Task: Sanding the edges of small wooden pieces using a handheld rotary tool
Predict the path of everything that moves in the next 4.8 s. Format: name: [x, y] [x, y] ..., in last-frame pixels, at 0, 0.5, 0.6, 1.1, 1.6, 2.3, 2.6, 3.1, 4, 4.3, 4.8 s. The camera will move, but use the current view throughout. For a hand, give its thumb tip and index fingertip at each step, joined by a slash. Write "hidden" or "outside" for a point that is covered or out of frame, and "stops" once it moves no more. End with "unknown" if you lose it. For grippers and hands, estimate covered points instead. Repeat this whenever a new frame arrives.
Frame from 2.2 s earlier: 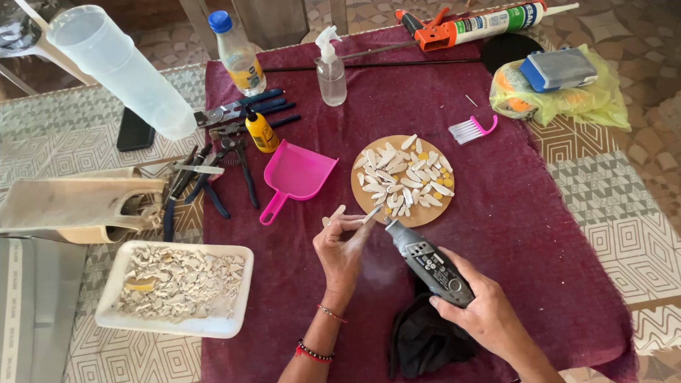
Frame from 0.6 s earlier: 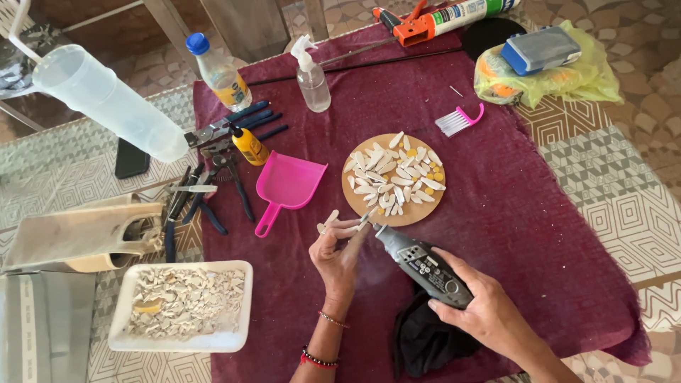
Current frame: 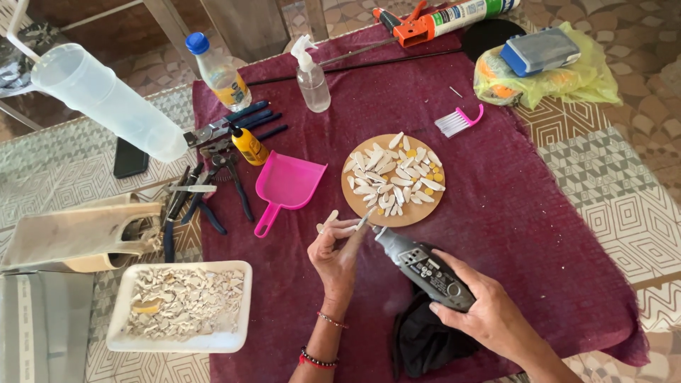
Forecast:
gray and black rotary tool: [426, 270] [431, 267] [432, 266] [435, 263] [429, 268] [426, 272] [427, 272] [439, 258] [437, 262] [423, 276] [431, 265]
right hand: [433, 308]/[435, 251] [437, 302]/[441, 248] [436, 301]/[440, 247] [439, 300]/[444, 245] [436, 305]/[438, 250] [433, 310]/[435, 253] [433, 309]/[435, 252] [441, 296]/[452, 243] [439, 297]/[445, 244] [431, 313]/[433, 257] [436, 301]/[441, 246]

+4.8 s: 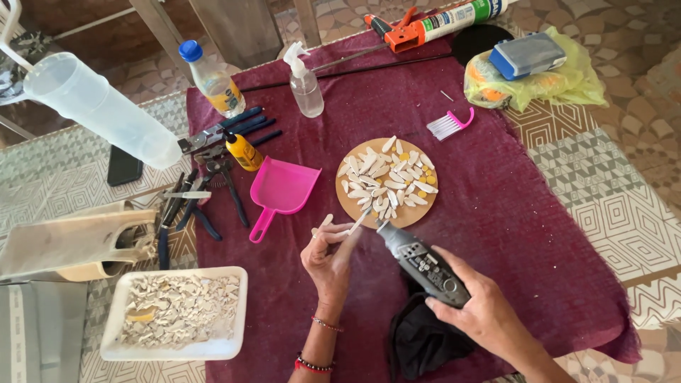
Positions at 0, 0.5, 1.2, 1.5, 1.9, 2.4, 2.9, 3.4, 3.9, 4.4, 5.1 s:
gray and black rotary tool: [425, 266] [421, 272] [422, 270] [423, 268] [439, 261] [431, 262] [422, 268] stops
long whitish wooden piece: [362, 218] [359, 221] [359, 222] [358, 220] [358, 226] [346, 222] [357, 227] [357, 231] stops
left hand: [359, 230]/[349, 244] [358, 231]/[348, 244] [360, 229]/[348, 244] [358, 231]/[348, 239] [353, 227]/[347, 230] [345, 224]/[338, 213] [354, 230]/[343, 220] [357, 233]/[330, 231] stops
right hand: [430, 302]/[434, 247] [427, 308]/[429, 251] [428, 307]/[432, 251] [429, 305]/[435, 250] [443, 297]/[448, 247] [435, 300]/[439, 249] [427, 306]/[429, 254] stops

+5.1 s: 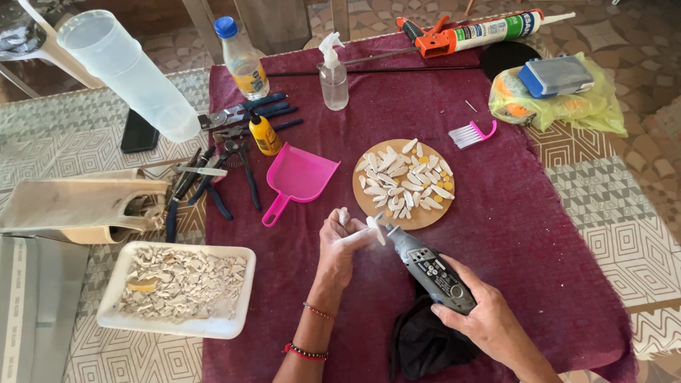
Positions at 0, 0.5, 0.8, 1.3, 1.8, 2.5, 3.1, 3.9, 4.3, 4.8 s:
left hand: [376, 232]/[345, 224] [375, 230]/[344, 224] [374, 230]/[345, 224] [376, 232]/[344, 225] [379, 238]/[346, 228] [379, 240]/[348, 228] [380, 240]/[348, 228] [372, 228]/[345, 219] [364, 220]/[364, 214] [363, 221]/[363, 215]

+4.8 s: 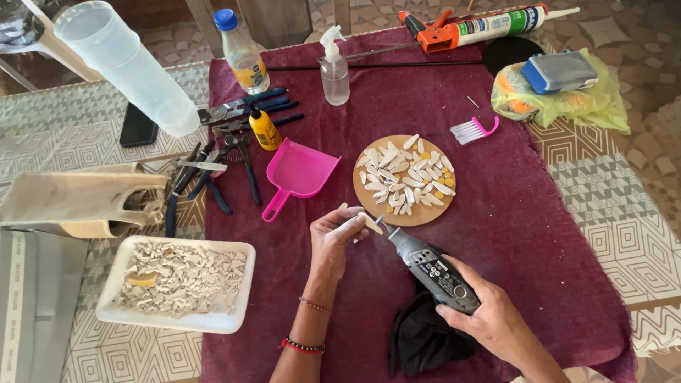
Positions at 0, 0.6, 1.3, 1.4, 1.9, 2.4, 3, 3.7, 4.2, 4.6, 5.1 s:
gray and black rotary tool: [435, 271] [438, 276] [446, 268] [448, 266] [456, 261] [435, 266] [432, 264] [433, 262] [431, 265] [431, 265] [436, 263]
long whitish wooden piece: [370, 223] [366, 221] [359, 213] [362, 211] [376, 211] stops
left hand: [364, 218]/[364, 211] [360, 216]/[359, 211] [358, 216]/[343, 207] [361, 218]/[362, 205] [362, 210]/[370, 214] stops
right hand: [440, 310]/[442, 257] [443, 314]/[446, 261] [449, 306]/[454, 255] [450, 303]/[457, 253] [455, 297]/[469, 246] [438, 298]/[451, 249] [436, 297]/[449, 248] [435, 296]/[450, 247] [434, 298]/[446, 248] [434, 298]/[447, 249] [438, 296]/[452, 247]

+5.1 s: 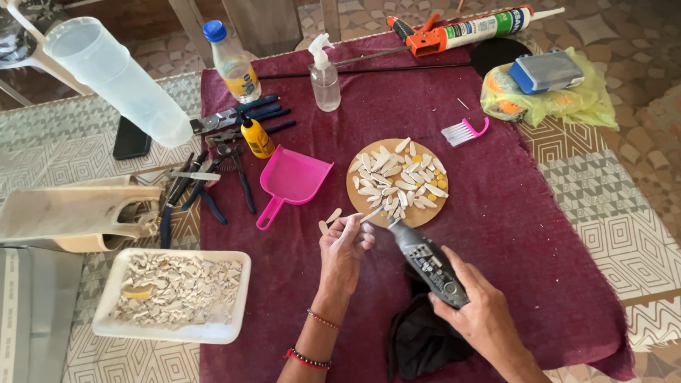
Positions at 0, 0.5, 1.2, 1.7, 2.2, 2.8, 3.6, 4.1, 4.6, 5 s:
gray and black rotary tool: [430, 265] [432, 264] [440, 260] [438, 262] [438, 264] [451, 257] [434, 265] [436, 264] [436, 263] [442, 258]
long whitish wooden piece: [370, 215] [371, 215] [369, 212] [374, 216] [374, 217] [367, 213] [341, 224] stops
small rounded whitish wooden piece: hidden hidden hidden hidden hidden hidden [351, 222] [351, 222] [350, 219] [361, 210]
left hand: [355, 217]/[363, 218] [354, 217]/[362, 218] [363, 223]/[361, 207] [369, 223]/[372, 219] [369, 222]/[370, 219] [370, 222]/[359, 219] [343, 211]/[348, 207] [352, 244]/[357, 244] [360, 227]/[348, 225] [367, 214]/[351, 193]
right hand: [433, 299]/[445, 248] [434, 297]/[447, 248] [441, 294]/[454, 244] [437, 298]/[449, 248] [438, 298]/[449, 248] [448, 292]/[460, 244] [434, 301]/[442, 253] [437, 299]/[443, 253] [437, 297]/[443, 250] [440, 292]/[450, 244]

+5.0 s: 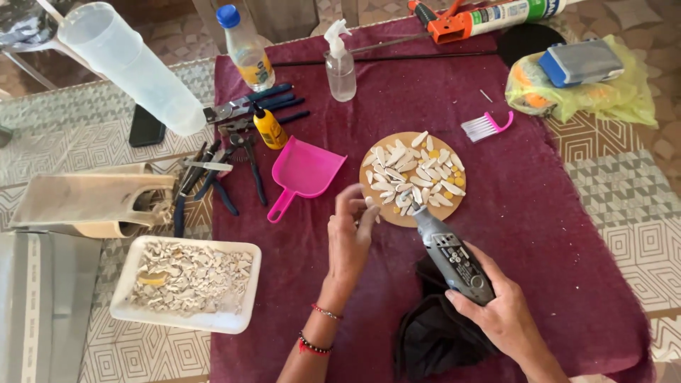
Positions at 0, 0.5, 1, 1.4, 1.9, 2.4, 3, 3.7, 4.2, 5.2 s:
gray and black rotary tool: [454, 259] [443, 260] [439, 262] [439, 263] [439, 265] [437, 267] [442, 264] stops
small rounded whitish wooden piece: [371, 206] [384, 212] stops
left hand: [378, 211]/[362, 188] [391, 224]/[386, 217] [390, 225]/[385, 217] [390, 224]/[386, 218] [389, 225]/[384, 217] [388, 224]/[384, 216] stops
right hand: [450, 294]/[463, 245] [440, 296]/[454, 245] [439, 297]/[451, 246] [438, 299]/[451, 247] [439, 300]/[451, 248] [438, 302]/[450, 250] [443, 300]/[455, 248] stops

